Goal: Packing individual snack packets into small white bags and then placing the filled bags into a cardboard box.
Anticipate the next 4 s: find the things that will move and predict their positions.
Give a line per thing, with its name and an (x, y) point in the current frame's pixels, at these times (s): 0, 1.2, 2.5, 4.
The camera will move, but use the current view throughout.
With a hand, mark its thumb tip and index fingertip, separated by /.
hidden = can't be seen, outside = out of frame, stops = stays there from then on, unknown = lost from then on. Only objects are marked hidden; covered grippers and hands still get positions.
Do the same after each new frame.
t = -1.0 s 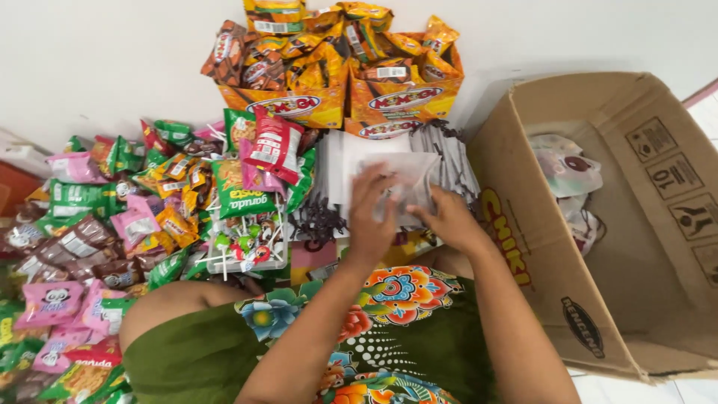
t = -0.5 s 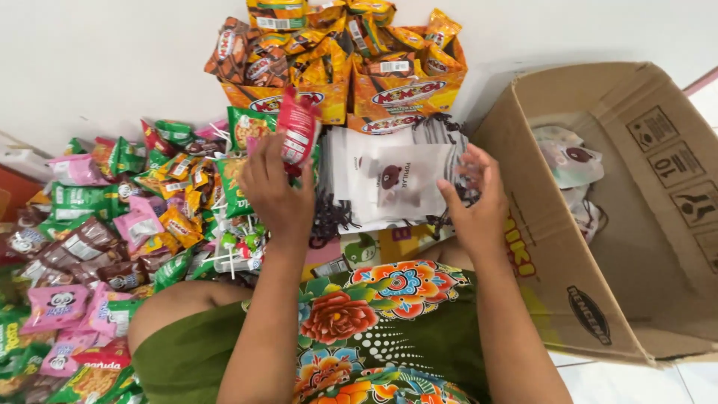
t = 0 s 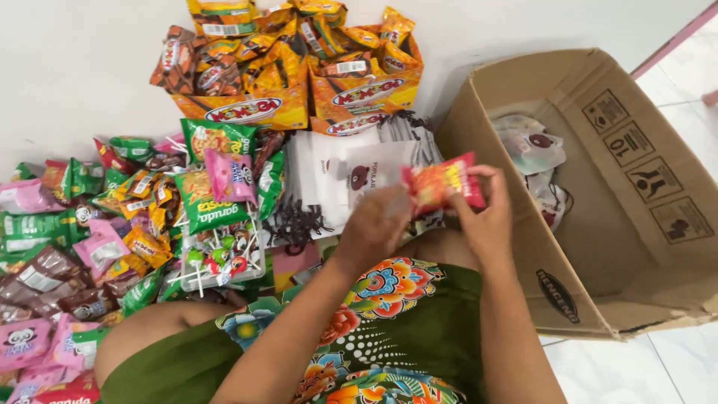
translucent white bag with bear print: (376, 177) (402, 175) (399, 190) (392, 185)
red snack packet: (443, 185) (412, 170) (457, 183) (380, 174)
left hand: (412, 215)/(415, 200) (437, 217)/(428, 215) (367, 196)/(361, 173) (368, 179)/(339, 144)
right hand: (447, 188)/(464, 167) (441, 185)/(437, 169) (466, 196)/(477, 180) (424, 197)/(415, 198)

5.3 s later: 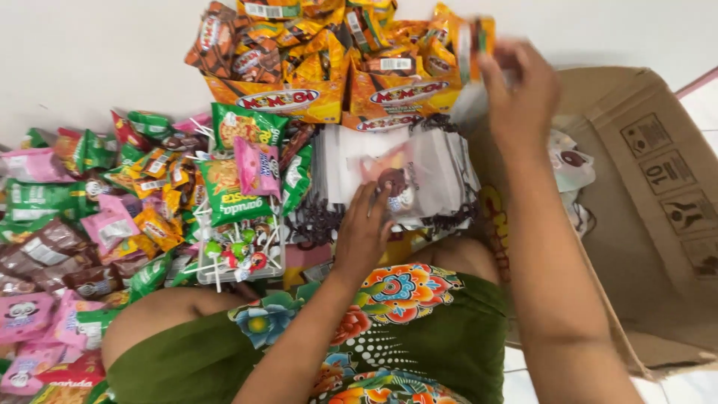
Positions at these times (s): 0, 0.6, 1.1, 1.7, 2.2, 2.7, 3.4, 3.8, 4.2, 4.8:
translucent white bag with bear print: (404, 177) (410, 177) (402, 181) (402, 181) (402, 181) (406, 177) (410, 174) (419, 175) (419, 176) (416, 184)
orange Momogi snack packet: (473, 48) (426, 170) (427, 172) (427, 172) (427, 172) (430, 169) (427, 166) (435, 172) (435, 171) hidden
green lollipop: hidden hidden hidden (245, 244) (403, 189) (464, 171) (471, 177) (461, 170) (453, 153) hidden
left hand: (391, 222)/(388, 188) (393, 218)/(392, 180) (254, 248)/(247, 229) (219, 264)/(218, 246) (240, 260)/(234, 246) (406, 228)/(394, 180) (403, 215)/(394, 176) (401, 214)/(392, 176) (403, 215)/(392, 179) (439, 143)/(431, 134)
right hand: (477, 65)/(483, 56) (458, 161)/(455, 168) (294, 249)/(285, 237) (262, 260)/(260, 256) (419, 205)/(417, 204) (478, 177)/(479, 175) (492, 181)/(495, 181) (477, 178)/(476, 177) (462, 159)/(461, 154) (435, 190)/(440, 172)

